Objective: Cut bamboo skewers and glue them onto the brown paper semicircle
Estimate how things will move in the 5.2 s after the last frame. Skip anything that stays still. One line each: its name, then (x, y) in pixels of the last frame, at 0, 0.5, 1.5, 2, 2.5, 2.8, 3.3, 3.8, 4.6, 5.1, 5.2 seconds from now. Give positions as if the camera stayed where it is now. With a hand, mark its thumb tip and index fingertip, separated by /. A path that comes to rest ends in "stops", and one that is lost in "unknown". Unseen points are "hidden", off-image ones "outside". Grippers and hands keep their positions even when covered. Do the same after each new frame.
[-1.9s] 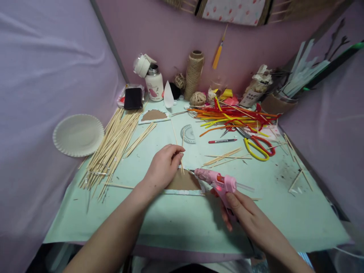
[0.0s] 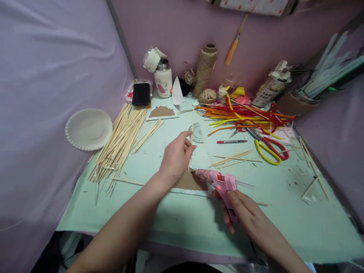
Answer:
pink hot glue gun: (223, 185) (221, 184) (222, 183) (222, 183) (222, 182) (222, 182) (222, 181) (221, 180) (258, 188) (304, 187) (304, 192)
short bamboo skewer: (190, 148) (190, 147) (190, 146) (191, 143) (191, 144) (191, 143) (191, 143) (191, 143) (192, 140) (190, 145) (191, 144)
left hand: (192, 147)/(194, 134) (192, 146)/(192, 133) (191, 146)/(192, 133) (191, 147)/(192, 134) (191, 147)/(192, 134) (191, 147)/(192, 134) (192, 148)/(193, 135) (192, 148)/(194, 135) (192, 148)/(194, 135) (196, 150)/(197, 137) (199, 152)/(199, 137)
right hand: (224, 188)/(222, 207) (222, 189)/(220, 206) (222, 188)/(222, 206) (222, 188)/(223, 209) (223, 187)/(222, 205) (222, 187)/(221, 205) (223, 185)/(224, 208) (222, 183)/(224, 206) (258, 196)/(256, 203) (300, 191)/(316, 191) (298, 185)/(313, 183)

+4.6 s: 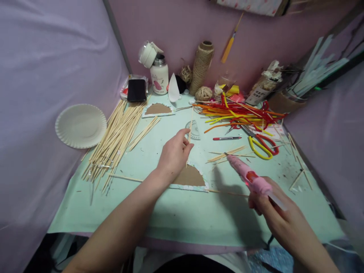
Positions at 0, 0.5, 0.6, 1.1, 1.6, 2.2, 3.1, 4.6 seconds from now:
pink hot glue gun: (253, 180) (297, 179) (299, 186) stops
short bamboo skewer: (189, 136) (187, 142) (189, 141) (203, 142) (197, 150) stops
left hand: (190, 145)/(191, 132) (193, 147)/(194, 134) (196, 149)/(196, 134) (200, 153)/(201, 140) (187, 139)/(187, 133) (188, 140)/(188, 136) stops
right hand: (253, 188)/(250, 196) (289, 183)/(302, 183) (287, 178)/(300, 176) (201, 143)/(203, 145) (193, 144)/(199, 148) (192, 146)/(197, 148) (190, 147)/(196, 147) (191, 144)/(191, 148)

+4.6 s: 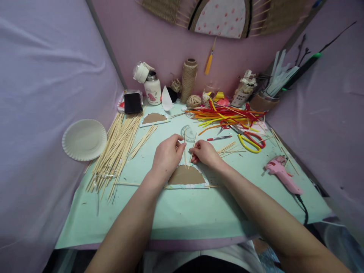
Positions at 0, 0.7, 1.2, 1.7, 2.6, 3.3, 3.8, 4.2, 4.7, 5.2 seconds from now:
short bamboo skewer: (192, 150) (193, 149) (192, 150) (191, 155) (191, 155) (191, 156) (190, 157) (187, 160) stops
left hand: (184, 144)/(184, 141) (184, 144)/(184, 141) (184, 144)/(184, 142) (183, 154)/(182, 155) (182, 155)/(181, 159) (187, 186)/(183, 164) (185, 187)/(183, 168) (183, 190)/(180, 171) stops
right hand: (188, 147)/(188, 150) (189, 150)/(193, 148) (193, 144)/(196, 146) (195, 150)/(190, 149) (190, 152)/(191, 156) (190, 157)/(192, 156) (190, 158)/(192, 157) (188, 161)/(190, 159) stops

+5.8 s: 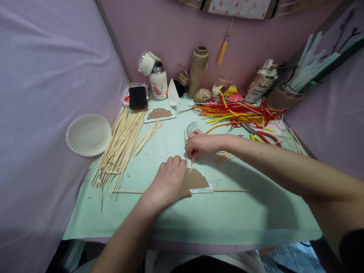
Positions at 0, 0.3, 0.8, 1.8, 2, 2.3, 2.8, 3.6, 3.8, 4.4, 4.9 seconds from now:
short bamboo skewer: (192, 160) (192, 160) (192, 159) hidden hidden hidden hidden hidden hidden hidden (195, 139)
red pen: (235, 136) (235, 136) (235, 136) (235, 136) (235, 136) (235, 136) (232, 137) (238, 157) (237, 154) (192, 111) (176, 115)
left hand: (189, 192)/(186, 171) (189, 191)/(186, 171) (189, 192)/(186, 171) (195, 146)/(191, 149) (194, 147)/(189, 149) (193, 147)/(189, 150) (193, 147)/(189, 152) stops
right hand: (194, 162)/(194, 161) (195, 160)/(196, 161) (194, 161)/(196, 160) (277, 140)/(275, 140) (275, 143)/(274, 142) (268, 144)/(266, 142) (234, 140)/(226, 134) (236, 152)/(231, 155) (237, 152)/(234, 155) (192, 117)/(191, 111) (178, 119)/(177, 112)

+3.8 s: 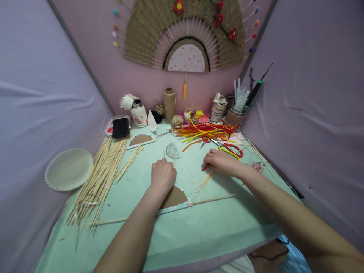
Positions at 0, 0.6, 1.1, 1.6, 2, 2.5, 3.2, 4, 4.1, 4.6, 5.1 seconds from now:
red pen: (206, 166) (167, 136) (155, 140) (161, 138) stops
red and yellow handled scissors: (228, 149) (228, 149) (228, 149) (228, 150) (226, 149) (212, 151) (190, 155) (180, 155) stops
right hand: (209, 165)/(207, 168) (169, 140)/(167, 135) (157, 143)/(156, 137) (229, 151)/(230, 147) (229, 153)/(229, 149) unknown

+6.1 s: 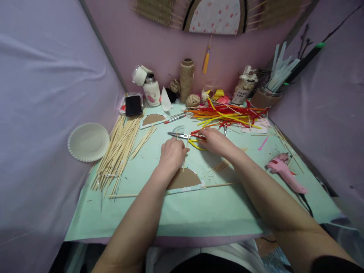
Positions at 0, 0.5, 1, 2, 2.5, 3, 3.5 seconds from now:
short bamboo skewer: (185, 155) (188, 152) (190, 148) (186, 151) stops
left hand: (187, 148)/(183, 150) (186, 149)/(184, 151) (188, 150)/(184, 151) (182, 181)/(177, 170) stops
right hand: (201, 141)/(196, 136) (194, 142)/(192, 139) (186, 147)/(189, 135) (185, 153)/(191, 127) (182, 158)/(190, 128) (183, 160)/(187, 129) (183, 160)/(187, 128)

